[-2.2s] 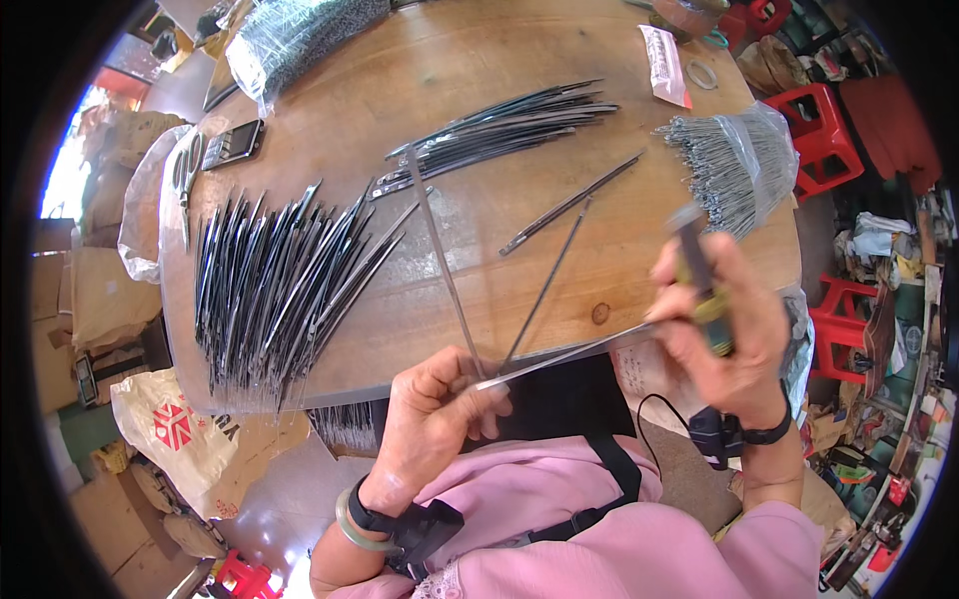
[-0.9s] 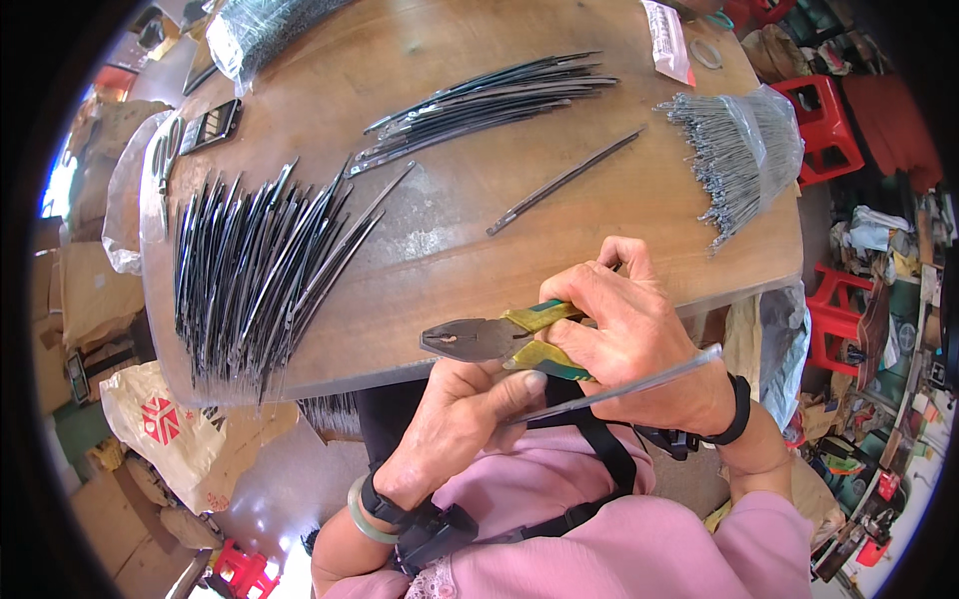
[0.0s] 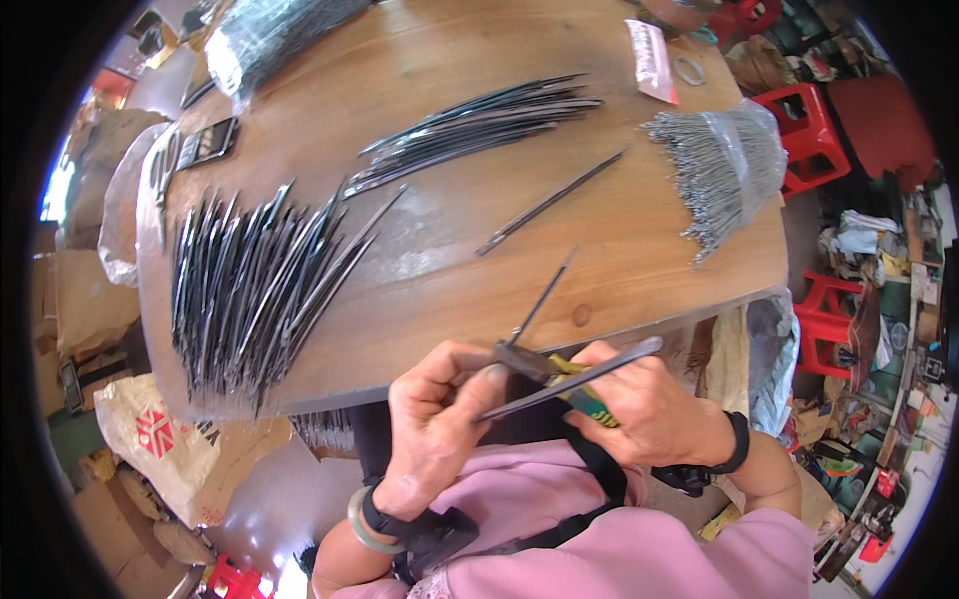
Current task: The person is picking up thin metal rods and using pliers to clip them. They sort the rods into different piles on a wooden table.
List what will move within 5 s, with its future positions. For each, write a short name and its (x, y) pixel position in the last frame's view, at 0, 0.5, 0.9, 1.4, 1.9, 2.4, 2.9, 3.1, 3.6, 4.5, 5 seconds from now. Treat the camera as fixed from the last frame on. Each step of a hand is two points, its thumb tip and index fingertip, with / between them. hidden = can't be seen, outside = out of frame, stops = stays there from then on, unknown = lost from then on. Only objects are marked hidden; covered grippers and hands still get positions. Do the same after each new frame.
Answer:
yellow and green pliers: (557, 376) (604, 351) (569, 299) (585, 383) (590, 374) (598, 271) (598, 269) (597, 269) (588, 274) (583, 272) (588, 396)
hinged dark metal rod: (569, 385) (432, 334) (507, 342) (590, 401) (542, 345) (483, 339) (474, 350) (492, 351) (515, 351) (503, 352) (562, 394)
left hand: (497, 372)/(502, 367) (499, 376)/(504, 370) (541, 394)/(539, 391) (510, 385)/(505, 387) (502, 377)/(500, 384) (523, 386)/(537, 394) (520, 386)/(541, 378) (530, 387)/(545, 380) (534, 386)/(539, 384) (529, 390)/(527, 391) (511, 396)/(502, 399)
right hand: (577, 421)/(577, 389) (593, 412)/(588, 377) (564, 383)/(544, 367) (593, 435)/(580, 400) (588, 430)/(578, 391) (578, 316)/(563, 310) (571, 312)/(561, 306) (569, 310)/(559, 307) (562, 318)/(551, 310) (558, 316)/(545, 311) (591, 451)/(579, 403)

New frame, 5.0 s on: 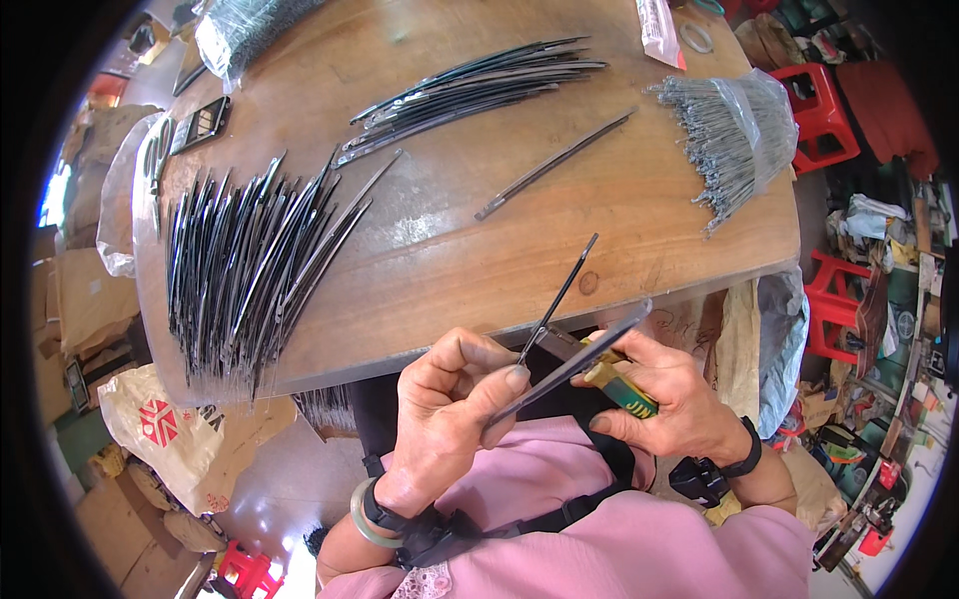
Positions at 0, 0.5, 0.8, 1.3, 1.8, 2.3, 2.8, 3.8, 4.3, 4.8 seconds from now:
yellow and green pliers: (596, 370) (503, 343) (689, 195) (720, 158) (807, 195) (741, 261) (757, 233) (518, 325) (632, 283) (608, 281)
hinged dark metal rod: (569, 367) (383, 301) (264, 283) (348, 254) stops
hinged dark metal rod: (554, 162) (554, 162) (554, 162) (565, 156) (484, 194) (415, 229) (394, 275) (528, 350) (466, 334) (474, 314)
left hand: (515, 369)/(505, 373) (431, 321)/(419, 327) (281, 297)/(280, 302) (510, 228)/(510, 187) (406, 293)/(405, 294) (403, 380)/(449, 299) (494, 375)/(492, 365) (536, 352)/(538, 362) (526, 367)/(546, 371) (530, 363)/(540, 367)
right hand: (600, 428)/(587, 377) (539, 408)/(552, 367) (701, 235)/(699, 212) (739, 202)/(751, 182) (820, 244)/(834, 216) (752, 299)/(737, 286) (698, 296)/(702, 275) (571, 338)/(564, 317) (599, 367)/(592, 340) (577, 359)/(572, 338)

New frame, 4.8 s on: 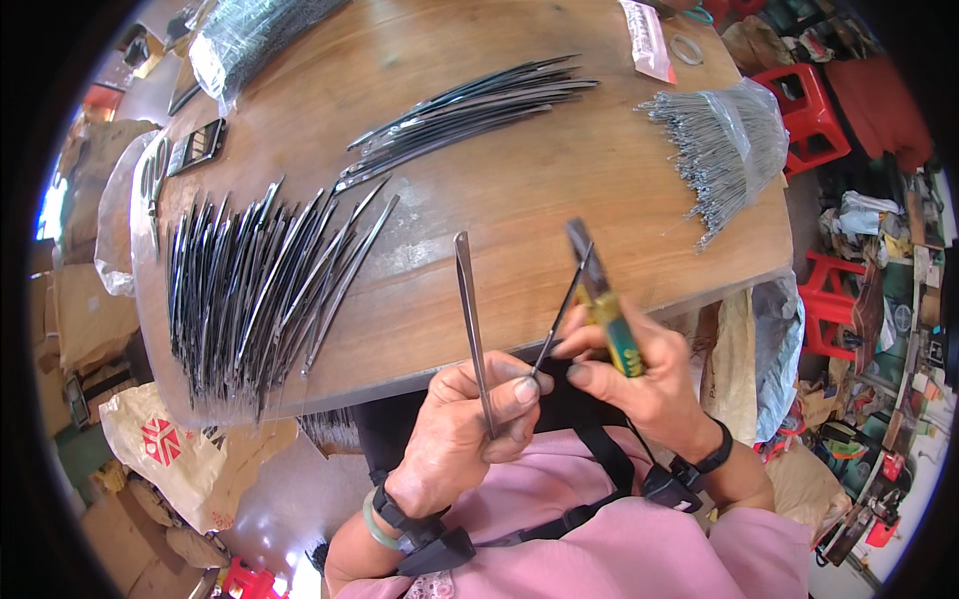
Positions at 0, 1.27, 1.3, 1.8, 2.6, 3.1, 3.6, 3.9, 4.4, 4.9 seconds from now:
yellow and green pliers: (602, 299) (511, 353) (520, 350) (662, 217) (820, 279) (756, 255) (713, 263) (707, 255) (739, 249) (742, 300)
hinged dark metal rod: (474, 337) (459, 303) (402, 349) (362, 261) hidden hidden hidden hidden hidden hidden
hinged dark metal rod: hidden hidden hidden hidden hidden hidden hidden hidden (369, 212) (383, 294)
pile of dark metal rods: (465, 115) (465, 115) (465, 115) (465, 115) (515, 132) (481, 155) (487, 158) (487, 156) (475, 155) (475, 155)
thin silver wire: hidden hidden hidden hidden (749, 293) (693, 316) (641, 335) (613, 345) (597, 330) (590, 355)
left hand: (529, 382)/(539, 386) (421, 342)/(422, 340) (397, 333)/(402, 332) (351, 336)/(342, 297) (454, 206)/(454, 169) (411, 176)/(403, 167) (423, 274)/(394, 207) (398, 219)/(396, 207) (378, 310)/(400, 272) (495, 400)/(492, 376)
right hand: (574, 377)/(569, 356) (546, 418)/(531, 370) (541, 417)/(525, 366) (698, 240)/(698, 230) (760, 309)/(772, 293) (755, 278)/(747, 267) (722, 313)/(712, 303) (706, 295)/(699, 284) (718, 299)/(712, 283) (681, 330)/(687, 317)

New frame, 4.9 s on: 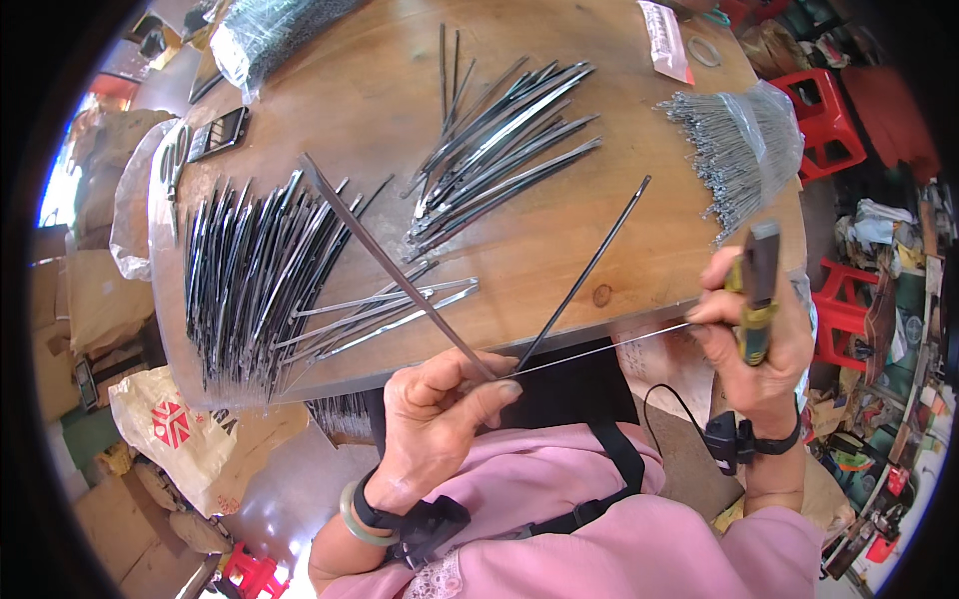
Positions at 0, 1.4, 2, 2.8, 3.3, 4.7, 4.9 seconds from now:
yellow and green pliers: (757, 297) (645, 342) (560, 363) (692, 249) (762, 194) (725, 283) (707, 262)
hinged dark metal rod: (405, 282) (525, 336) (570, 391) (358, 260) hidden hidden hidden
pile of dark metal rods: (498, 153) (498, 153) (498, 153) (498, 153) (495, 122) (487, 134) (487, 134)
left hand: (512, 389)/(509, 366) (507, 361)/(524, 357) (475, 356)/(485, 338) (304, 308)/(293, 294) (384, 143)/(378, 125) (510, 394)/(523, 361) (527, 384)/(528, 358)
right hand: (696, 325)/(703, 312) (624, 408)/(619, 358) (570, 416)/(558, 365) (667, 290)/(672, 286) (749, 226)/(752, 211) (750, 318)/(734, 294) (715, 320)/(700, 296)

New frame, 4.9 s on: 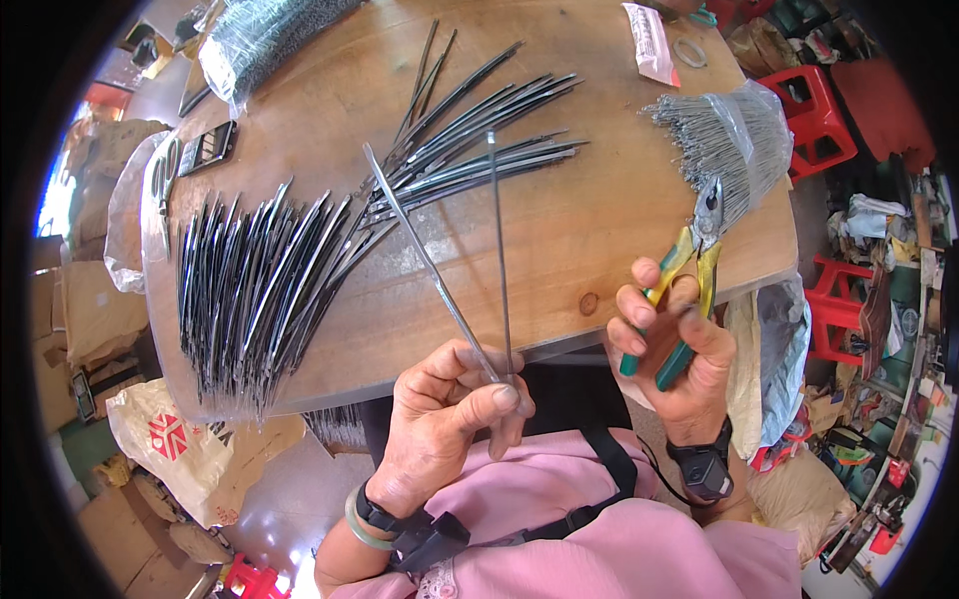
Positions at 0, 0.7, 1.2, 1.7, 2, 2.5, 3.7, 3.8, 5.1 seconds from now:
yellow and green pliers: (689, 267) (699, 281) (618, 317) (567, 323) (520, 361) (602, 371) (678, 204) (680, 206) (728, 197)
hinged dark metal rod: (437, 277) (434, 286) (510, 301) (473, 324) (567, 383) (517, 386) (369, 312) stops
thin silver wire: (599, 356) (582, 364) (558, 374) (526, 384) hidden hidden hidden hidden hidden
left hand: (511, 395)/(512, 369) (497, 405)/(499, 385) (508, 415)/(512, 407) (491, 386)/(508, 357) (534, 391)/(538, 394) (501, 370)/(510, 363) (326, 286)/(302, 244) (374, 268)/(358, 219) (368, 278)/(359, 238)
right hand: (699, 325)/(683, 302) (653, 349)/(651, 326) (617, 360)/(611, 335) (599, 351)/(593, 330) (568, 372)/(558, 359) (596, 411)/(591, 371) (719, 233)/(718, 220) (718, 235)/(718, 219) (783, 245)/(782, 222)

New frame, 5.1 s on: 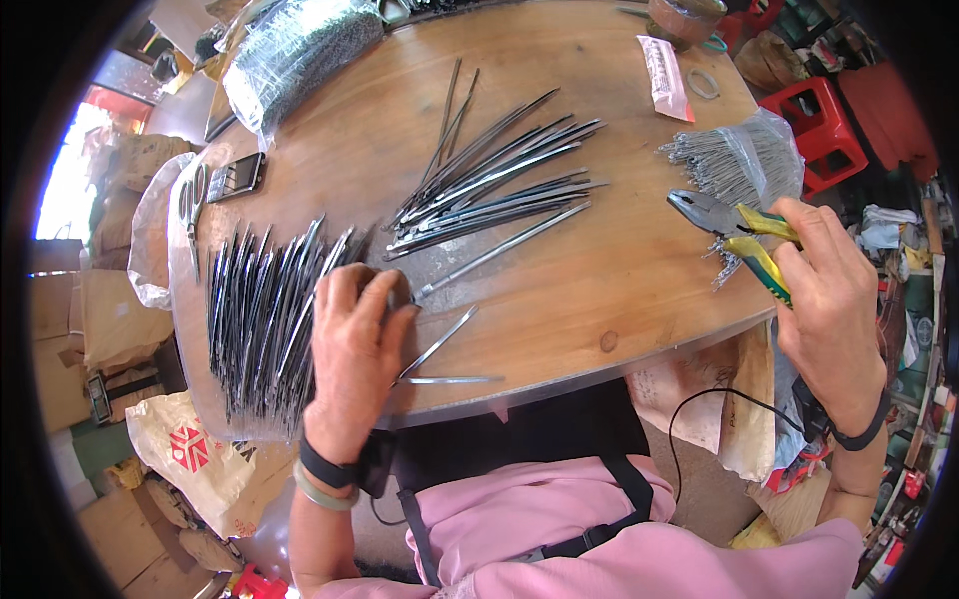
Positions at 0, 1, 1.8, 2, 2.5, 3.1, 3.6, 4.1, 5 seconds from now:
yellow and green pliers: (742, 237) (731, 290) (748, 297) (769, 301) (644, 365) (568, 371) (561, 381) (593, 406) (656, 289)
hinged dark metal rod: (502, 250) (469, 244) (539, 328) (459, 332) (529, 311) (472, 341) (528, 334) (614, 422) (369, 312)
thin silver wire: hidden hidden (640, 381) (627, 394) (587, 406) (550, 418) hidden hidden hidden
left hand: (401, 312)/(393, 274) (391, 261)/(394, 253) (433, 405)/(440, 396) (512, 426)/(518, 380) (538, 446)/(542, 431) (509, 449)/(510, 395) (539, 393)/(548, 402) (518, 399)/(518, 395) (336, 366)/(332, 339)
right hand: (793, 281)/(792, 260) (754, 325)/(742, 309) (738, 340)/(730, 323) (748, 354)/(742, 331) (647, 390)/(653, 370) (613, 394)/(611, 377) (601, 391)/(596, 368) (605, 453)/(592, 407) (694, 304)/(699, 291)

